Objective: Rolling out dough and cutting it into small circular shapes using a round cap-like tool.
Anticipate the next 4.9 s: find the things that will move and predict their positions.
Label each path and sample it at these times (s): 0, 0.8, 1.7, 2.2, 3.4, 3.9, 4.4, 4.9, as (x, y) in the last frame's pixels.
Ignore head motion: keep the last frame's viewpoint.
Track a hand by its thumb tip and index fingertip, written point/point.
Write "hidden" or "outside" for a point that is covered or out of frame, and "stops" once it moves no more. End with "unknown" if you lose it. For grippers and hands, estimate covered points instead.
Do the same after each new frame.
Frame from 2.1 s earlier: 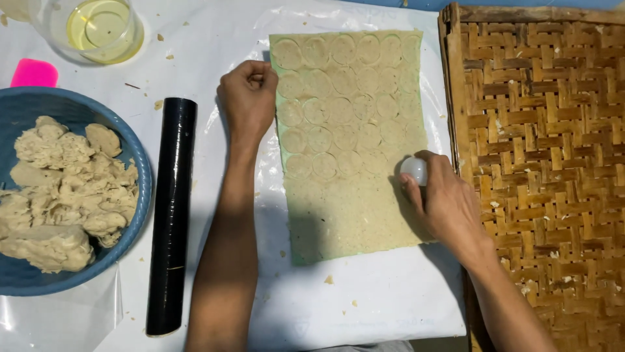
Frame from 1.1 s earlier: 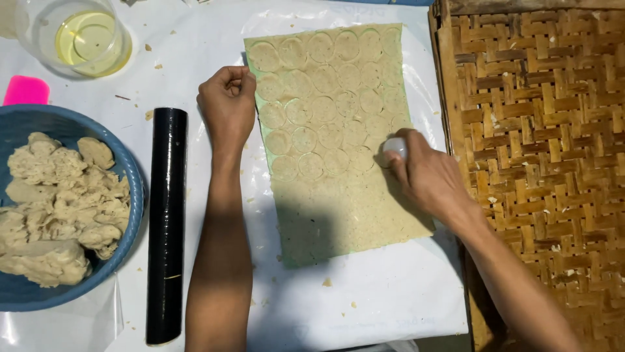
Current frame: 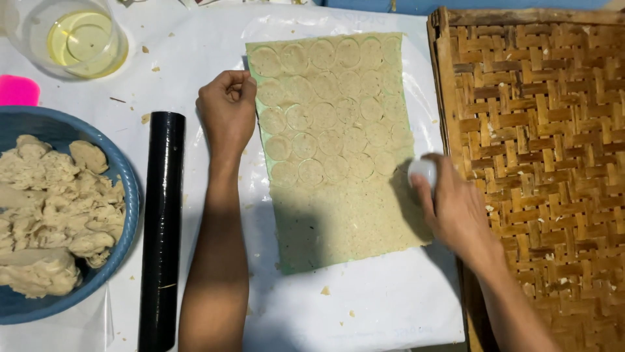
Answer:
green board covered with rolled dough: (339, 149) (348, 119) (346, 120) (352, 121) (355, 119) (353, 117) stops
small white round cap cutter: (422, 173) (365, 215) (298, 175) (314, 171) (348, 164) (353, 166) (350, 161) (386, 167)
left hand: (250, 84)/(252, 80) (264, 83)/(264, 59) (272, 92)/(268, 68) (270, 92)/(270, 69) (272, 101)/(267, 61) (273, 95)/(266, 61) (271, 95)/(266, 60) (269, 86)/(267, 68)
right hand: (422, 173)/(431, 161) (358, 223)/(376, 199) (284, 186)/(303, 166) (305, 180)/(322, 158) (344, 167)/(356, 154) (343, 172)/(360, 150) (335, 163)/(353, 157) (375, 174)/(394, 153)

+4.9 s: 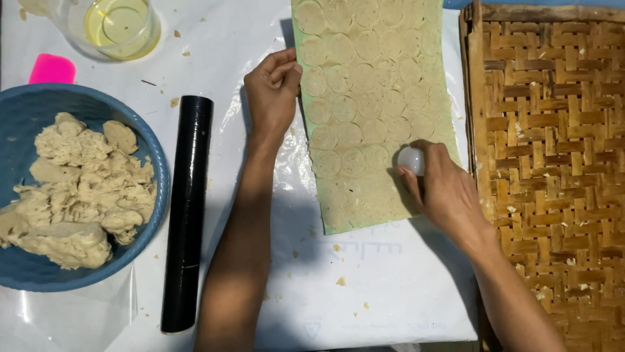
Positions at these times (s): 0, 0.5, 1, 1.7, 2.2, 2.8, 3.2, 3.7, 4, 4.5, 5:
small white round cap cutter: (410, 160) (402, 151) (428, 146) (418, 148) (448, 143) (444, 149) (447, 150) (415, 216) (371, 194) (315, 180) (316, 184)
left hand: (297, 73)/(296, 54) (298, 74)/(297, 53) (297, 75)/(296, 56) (292, 70)/(289, 50) (285, 70)/(286, 52) (292, 69)/(289, 49) (292, 70)/(290, 52) (298, 74)/(293, 37) (296, 73)/(291, 43) (299, 87)/(294, 50) (299, 90)/(295, 54)
right hand: (399, 167)/(420, 146) (389, 147)/(409, 152) (430, 142)/(438, 136) (407, 143)/(428, 147) (443, 146)/(455, 137) (432, 147)/(454, 148) (448, 148)/(460, 146) (413, 217)/(423, 210) (361, 205)/(384, 178) (300, 187)/(328, 171) (300, 192)/(326, 173)

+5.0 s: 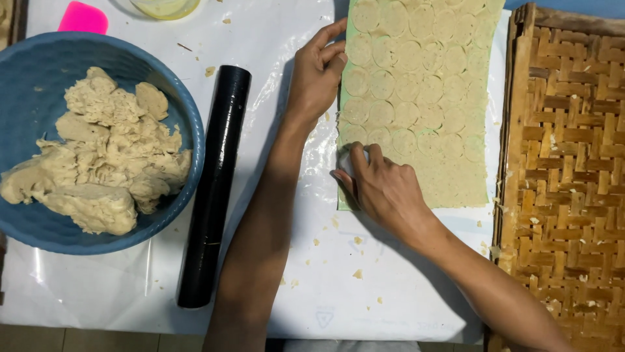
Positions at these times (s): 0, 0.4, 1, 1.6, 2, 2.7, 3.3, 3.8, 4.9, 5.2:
small white round cap cutter: (352, 162) (361, 189) (351, 189) (375, 167) (376, 165) (385, 196) (379, 191) (411, 166) (420, 178) (405, 193)
right hand: (334, 168)/(362, 152) (348, 198)/(372, 171) (335, 193)/(364, 174) (364, 174)/(384, 150) (360, 170)/(377, 154) (377, 202)/(392, 175) (366, 196)/(384, 174) (400, 172)/(422, 151) (415, 183)/(427, 164) (397, 199)/(410, 176)

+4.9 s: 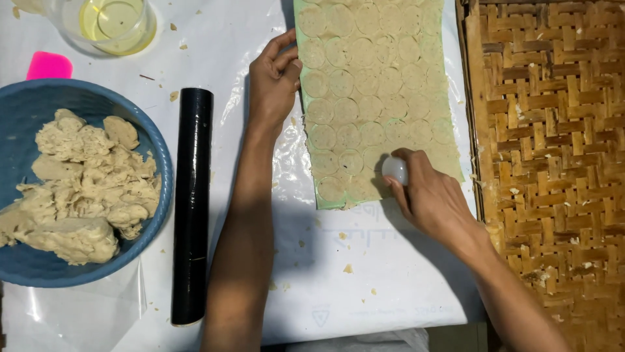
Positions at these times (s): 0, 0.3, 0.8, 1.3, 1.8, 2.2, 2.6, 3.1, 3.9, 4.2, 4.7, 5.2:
small white round cap cutter: (394, 170) (383, 187) (381, 183) (402, 156) (398, 156) (417, 161) (402, 182) (404, 178) (420, 154) (420, 153) (429, 180) (428, 180)
right hand: (389, 175)/(400, 156) (375, 194)/(387, 170) (368, 189)/(386, 169) (394, 162)/(410, 139) (385, 159)/(398, 148) (410, 165)/(421, 146) (395, 187)/(407, 167) (392, 179)/(411, 173) (409, 152)/(429, 143) (407, 152)/(427, 150) (424, 184)/(438, 166) (418, 180)/(434, 172)

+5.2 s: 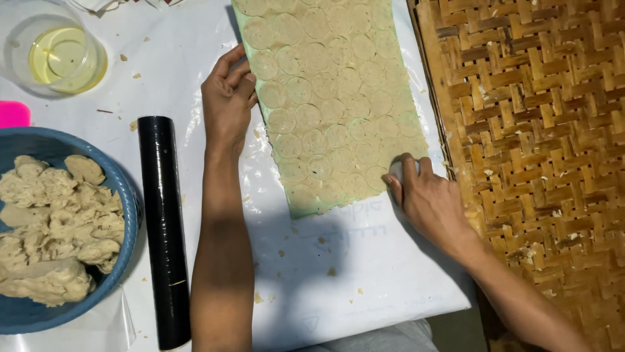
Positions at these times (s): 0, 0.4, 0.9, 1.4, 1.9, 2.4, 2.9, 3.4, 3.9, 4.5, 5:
green board covered with rolled dough: (333, 90) (332, 92) (333, 95) (329, 91) (332, 92) (317, 90) (288, 99) (320, 124) (326, 137) (327, 139) (325, 131)
small white round cap cutter: (400, 171) (420, 147) (414, 148) (430, 165) (417, 168) (433, 133) hidden hidden hidden hidden hidden
left hand: (252, 80)/(246, 47) (253, 81)/(246, 50) (253, 85)/(247, 52) (251, 82)/(243, 50) (247, 72)/(248, 48) (230, 77)/(237, 65) (190, 131)/(195, 113) (241, 154)/(245, 140) (250, 156)/(254, 141) (253, 156)/(257, 142) (251, 148)/(257, 135)
right hand: (389, 173)/(406, 162) (413, 152)/(427, 133) (403, 152)/(418, 138) (425, 166)/(441, 154) (414, 173)/(425, 156) (427, 138)/(441, 121) (396, 130)/(400, 94) (413, 128)/(406, 119) (396, 148)/(400, 138) (392, 149)/(394, 140) (399, 138)/(396, 131)

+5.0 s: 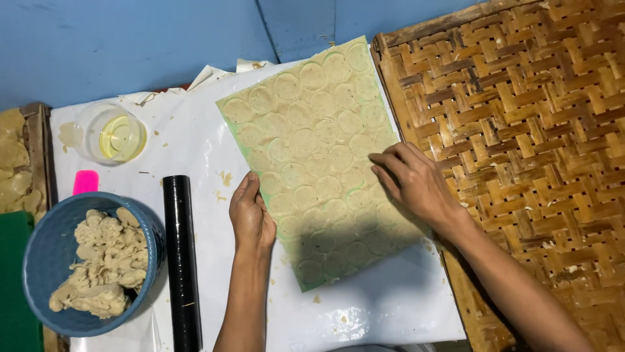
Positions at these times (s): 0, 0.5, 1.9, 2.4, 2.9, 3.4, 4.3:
green board covered with rolled dough: (320, 162) (329, 145) (324, 141) (325, 147) (329, 146) (332, 146) (333, 143)
small round dough cutout: hidden hidden (358, 125) (358, 125) (358, 125) (358, 125) (374, 98)
left hand: (253, 179)/(260, 168) (259, 160)/(265, 150) (257, 148)/(264, 148) (253, 151)/(264, 141) (257, 152)/(264, 145) stops
right hand: (377, 167)/(375, 160) (383, 156)/(384, 153) (399, 34)/(399, 23) (393, 73)/(395, 72) (385, 133)/(383, 127) (364, 128)/(364, 117) (379, 98)/(379, 90)

